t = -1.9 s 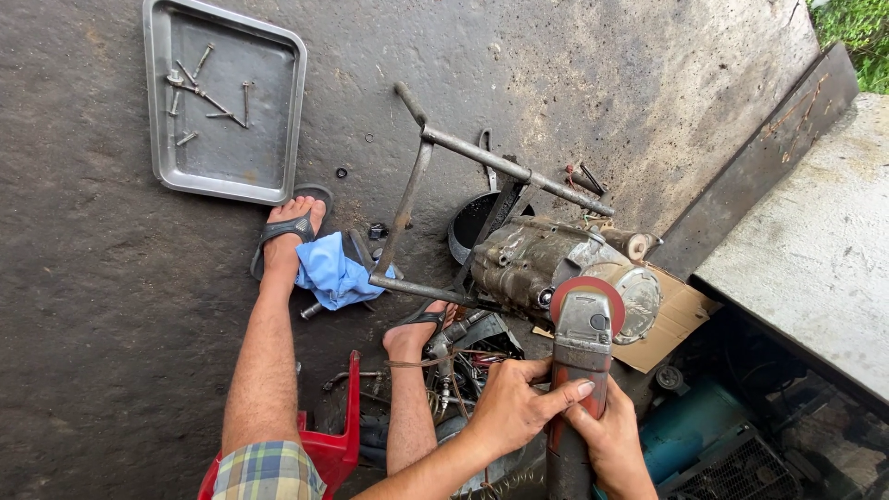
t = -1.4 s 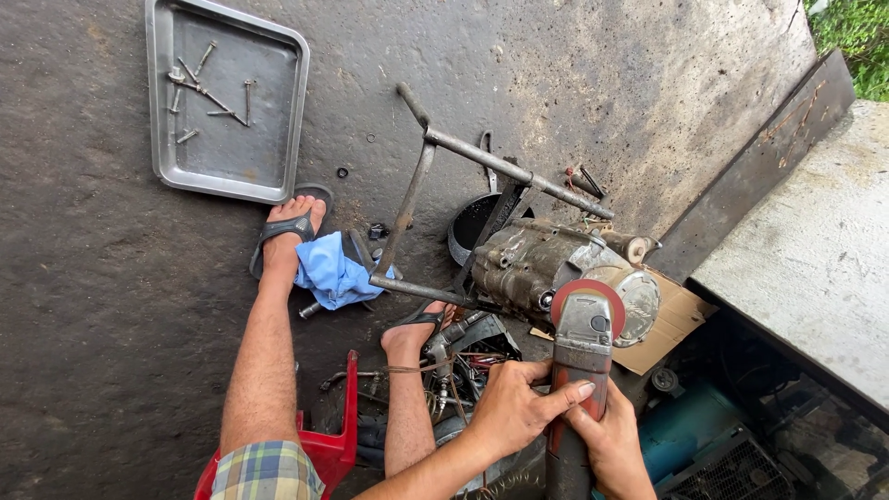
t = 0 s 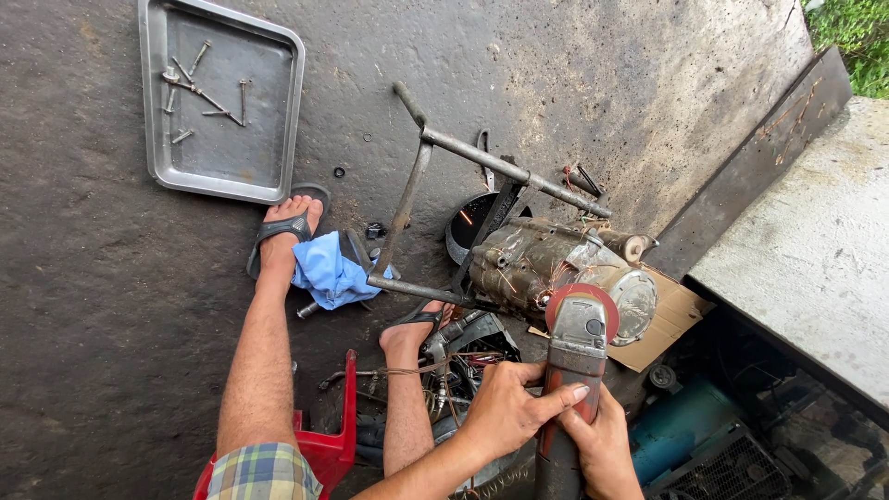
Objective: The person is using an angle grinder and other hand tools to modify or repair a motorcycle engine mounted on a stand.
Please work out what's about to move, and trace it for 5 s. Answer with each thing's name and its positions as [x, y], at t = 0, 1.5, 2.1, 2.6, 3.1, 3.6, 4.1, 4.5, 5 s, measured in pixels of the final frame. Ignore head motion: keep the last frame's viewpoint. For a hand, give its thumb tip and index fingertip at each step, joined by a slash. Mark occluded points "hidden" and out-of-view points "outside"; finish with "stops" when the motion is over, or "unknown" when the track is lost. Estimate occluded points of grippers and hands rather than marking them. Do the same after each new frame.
red angle grinder: [572, 375] [571, 374] [572, 377] [571, 379] [571, 379] [581, 376] [580, 371] [584, 373] [649, 434]
left hand: [579, 394]/[570, 384] [580, 389]/[569, 383] [581, 393]/[568, 389] [580, 394]/[566, 389] [580, 395]/[565, 391] [587, 395]/[580, 384] [515, 357]/[509, 346] [320, 206]/[308, 199] [315, 201]/[304, 204]
right hand: [563, 406]/[563, 381] [560, 401]/[561, 383] [561, 402]/[561, 385] [561, 402]/[560, 388] [561, 403]/[559, 389] [569, 406]/[572, 379] [568, 401]/[571, 369] [571, 404]/[574, 375] [658, 445]/[639, 415]

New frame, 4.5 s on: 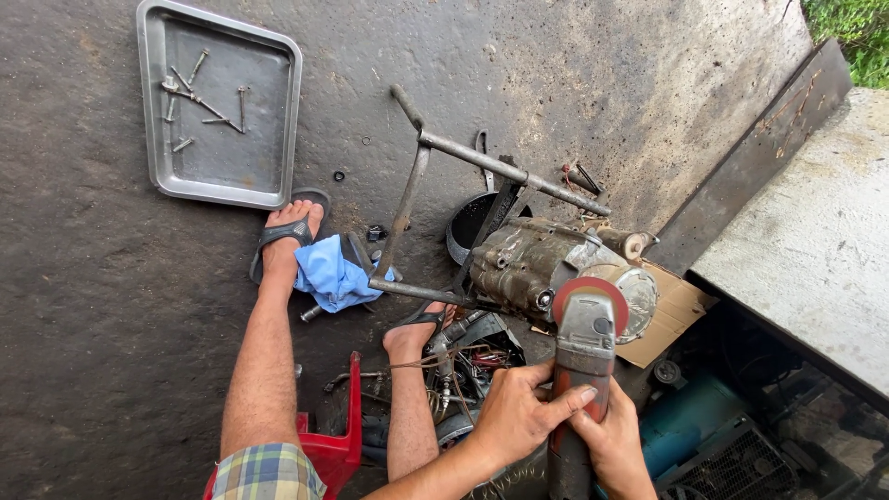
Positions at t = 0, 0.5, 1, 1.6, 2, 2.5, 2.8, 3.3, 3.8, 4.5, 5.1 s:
red angle grinder: [583, 372] [654, 433] outside [705, 477] [581, 336] [553, 312] [562, 312] [577, 352] stops
grey engine side cover: [622, 292] [622, 292] [622, 292] [622, 292] [622, 292] [622, 292] [622, 292] [622, 292] [630, 330] [640, 349] [649, 379]
left hand: [317, 210]/[306, 203] [312, 206]/[302, 209] outside/[610, 466] [491, 333]/[489, 325] [301, 218]/[291, 207] [265, 179]/[260, 151] [377, 243]/[387, 210] [567, 368]/[596, 340] [579, 383]/[601, 356] [575, 382]/[589, 358] [577, 384]/[590, 362]
right hand: [569, 404]/[573, 374] [656, 444]/[638, 414] outside [506, 316]/[500, 315] [561, 340]/[582, 346] [535, 311]/[552, 323] [544, 310]/[561, 323] [665, 365]/[672, 356] [684, 397]/[687, 353] [614, 393]/[690, 343] [623, 397]/[692, 351]

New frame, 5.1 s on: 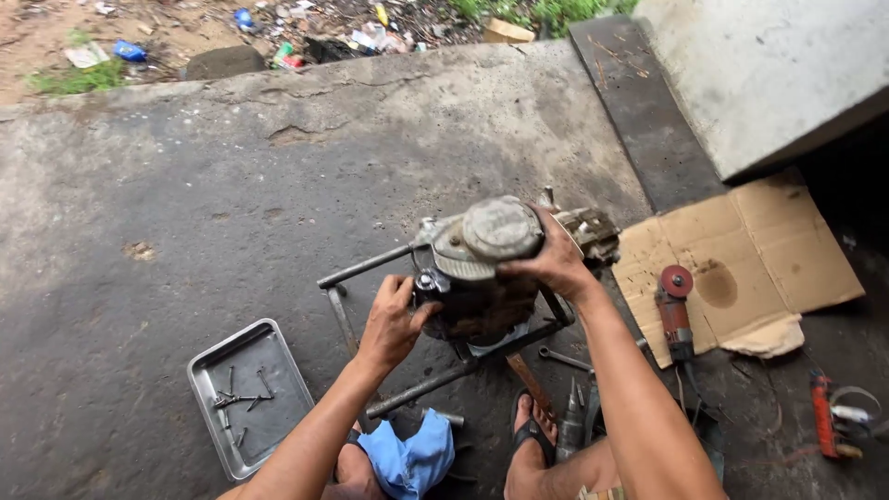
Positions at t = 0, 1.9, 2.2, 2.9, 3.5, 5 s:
steel T-shaped hammer: [444, 421] [444, 421] [444, 421] [444, 421] [460, 443] [603, 317]
grey engine side cover: [483, 243] [517, 224] stops
right hand: [497, 271]/[523, 198] outside outside [667, 443]/[675, 440] [483, 426]/[477, 411] [577, 303]/[555, 288]

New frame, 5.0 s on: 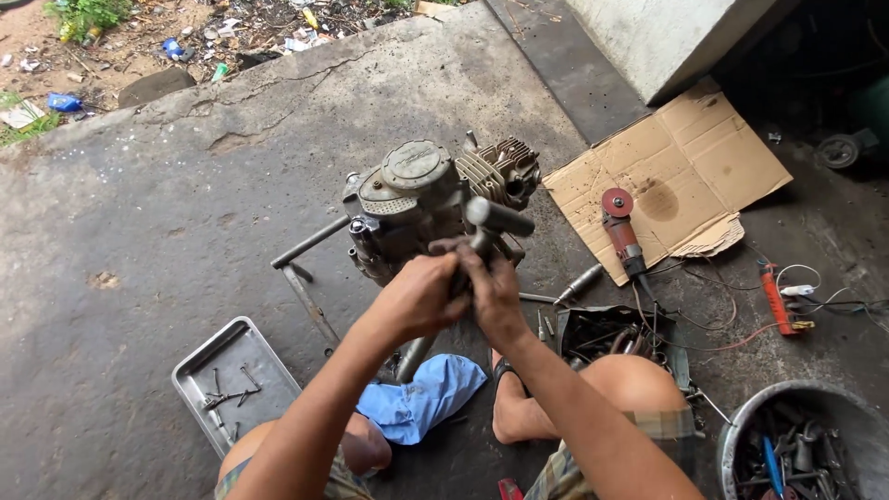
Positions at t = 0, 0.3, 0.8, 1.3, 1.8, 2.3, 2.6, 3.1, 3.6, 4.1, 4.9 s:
steel T-shaped hammer: [472, 261] [521, 297] [502, 287] [490, 283] [491, 286] [488, 285] [485, 284] [474, 349] [471, 420] [432, 416] [432, 416]
grey engine side cover: [403, 187] [403, 187] [403, 187] [403, 187] [403, 187] [403, 187] [403, 187] [403, 187] [403, 187] [403, 187] [401, 206]
left hand: [462, 286]/[457, 268] [382, 256]/[354, 238] [383, 269]/[353, 246] [382, 269]/[361, 250] [380, 267]/[360, 245] [376, 264]/[356, 246] [377, 261]/[356, 238] [379, 260]/[356, 248] [354, 227]/[365, 242] [363, 232]/[371, 255] [365, 249]/[368, 268]
right hand: [458, 255]/[444, 247] [528, 263]/[520, 273] [496, 259]/[488, 267] [485, 253]/[482, 261] [481, 256]/[477, 264] [476, 253]/[476, 259] [475, 250]/[473, 258] [489, 311]/[483, 320] [460, 414]/[473, 419] [393, 362]/[400, 352] [405, 222]/[418, 151]

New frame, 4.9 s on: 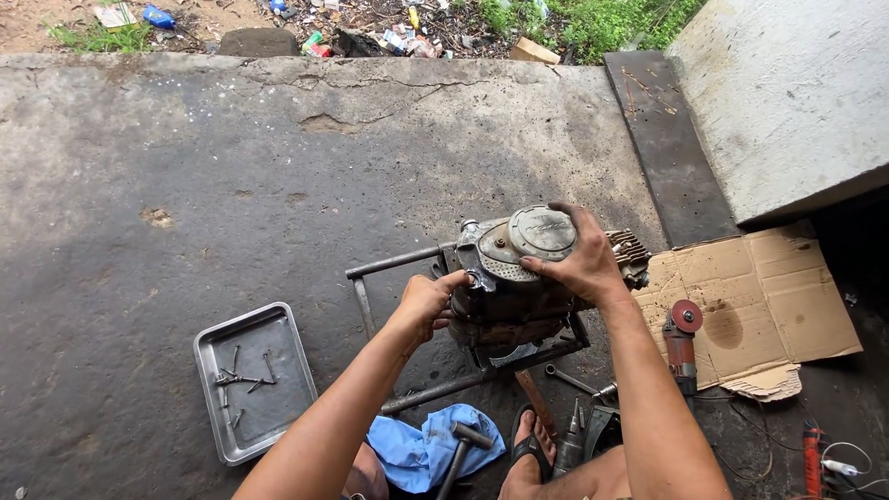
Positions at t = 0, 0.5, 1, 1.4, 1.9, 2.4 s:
grey engine side cover: [521, 250] [521, 251] [518, 253] [516, 251] [519, 259] [533, 290]
left hand: [468, 278]/[463, 296] [445, 299]/[468, 280] [456, 268]/[448, 293] [489, 321]/[448, 233] [495, 328]/[451, 241] [499, 363]/[466, 264]
right hand: [521, 268]/[554, 204] [520, 268]/[556, 216] [519, 276]/[551, 215] [516, 269]/[550, 202] [520, 275]/[547, 220] [541, 324]/[563, 259]

